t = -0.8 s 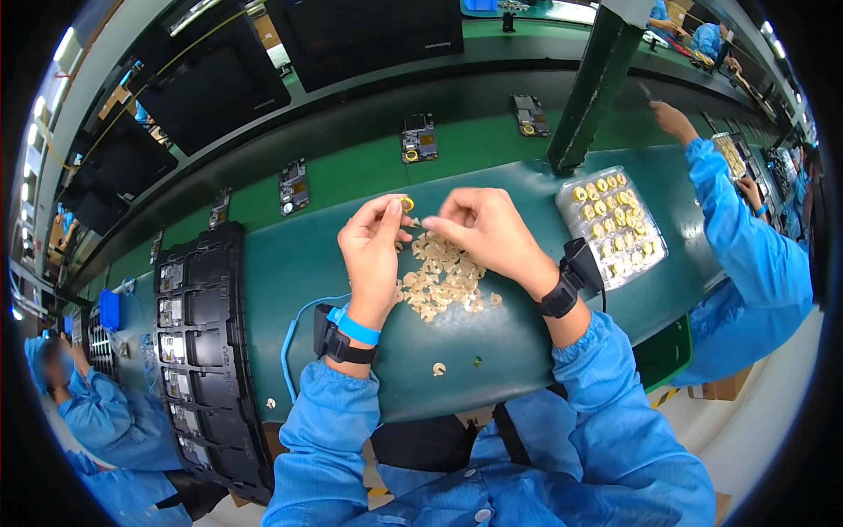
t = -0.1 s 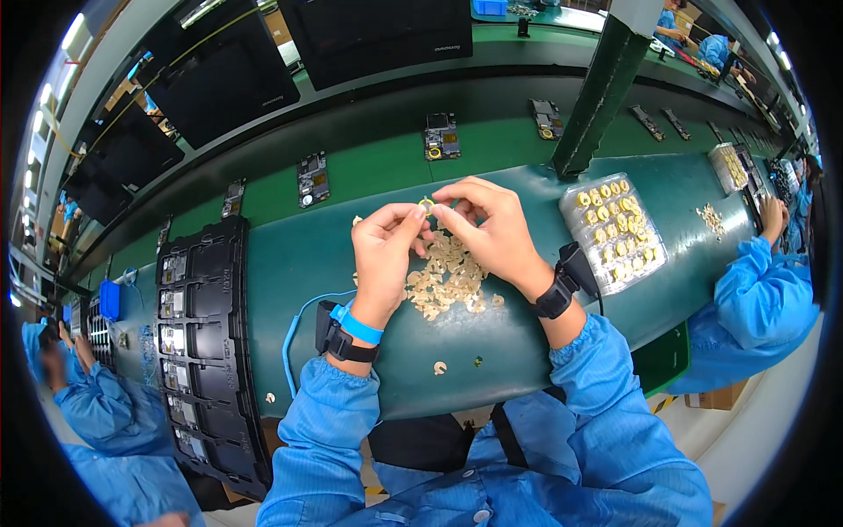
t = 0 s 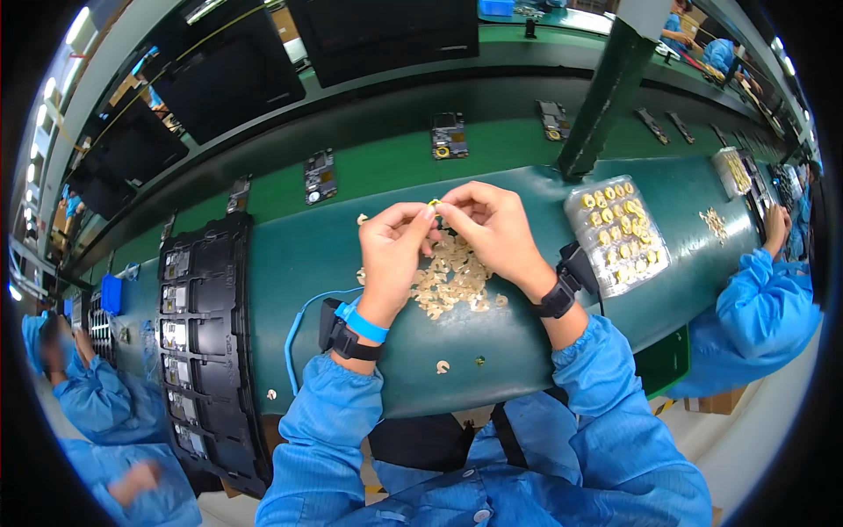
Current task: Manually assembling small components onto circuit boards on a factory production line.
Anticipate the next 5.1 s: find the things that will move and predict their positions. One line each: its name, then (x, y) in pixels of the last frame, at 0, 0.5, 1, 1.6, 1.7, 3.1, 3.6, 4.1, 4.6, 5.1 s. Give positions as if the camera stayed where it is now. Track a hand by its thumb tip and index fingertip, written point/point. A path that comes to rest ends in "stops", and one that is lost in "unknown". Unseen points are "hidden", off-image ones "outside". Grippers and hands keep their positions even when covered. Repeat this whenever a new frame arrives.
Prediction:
small yellow ring: (435, 204) (454, 195) (443, 196) (492, 141) (506, 138) (443, 217) (442, 213) (438, 212) stops
black circuit board with metal shield: (238, 195) (252, 188) (259, 185) (456, 178) (469, 172) (447, 199) (445, 192) (445, 194) (448, 193) (483, 170)
left hand: (433, 210)/(440, 212) (274, 167)/(277, 163) (258, 196)/(242, 187) (433, 201)/(433, 191) (435, 206)/(439, 196) (433, 207)/(446, 200) (437, 210)/(445, 197) (433, 209)/(442, 197) (433, 209)/(436, 197) (428, 212)/(432, 197)
right hand: (447, 210)/(449, 204) (460, 199)/(462, 200) (444, 216)/(452, 199) (461, 194)/(495, 147) (472, 185)/(506, 143) (452, 213)/(458, 215) (452, 212)/(460, 214) (448, 215)/(458, 216) stops

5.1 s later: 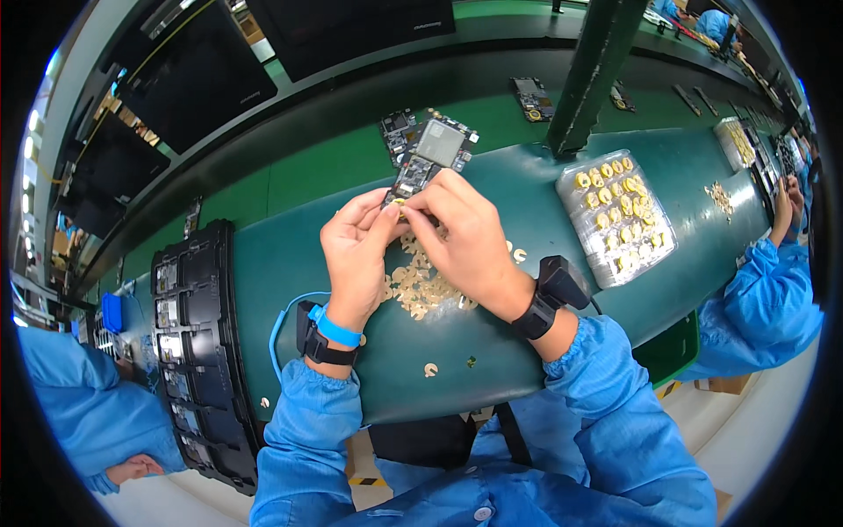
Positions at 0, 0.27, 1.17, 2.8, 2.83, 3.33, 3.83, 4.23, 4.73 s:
small yellow ring: (399, 206) (383, 207) (380, 210) (397, 201) (397, 201) (396, 202) (400, 204) (403, 204) (405, 152)
black circuit board with metal shield: (428, 161) (409, 163) (401, 162) (416, 154) (416, 154) (414, 156) (414, 159) (417, 169) (406, 132)
left hand: (394, 207)/(398, 190) (373, 206)/(377, 190) (376, 206)/(373, 194) (394, 204)/(395, 183) (394, 203)/(396, 184) (395, 204)/(396, 186) (392, 206)/(394, 187) (399, 206)/(400, 191) (368, 191)/(368, 183)
right hand: (411, 212)/(421, 212) (428, 196)/(437, 193) (427, 187)/(430, 193) (441, 172)/(439, 182) (442, 172)/(439, 182) (441, 176)/(438, 185) (442, 171)/(438, 182) (434, 180)/(432, 185) (416, 129)/(427, 133)

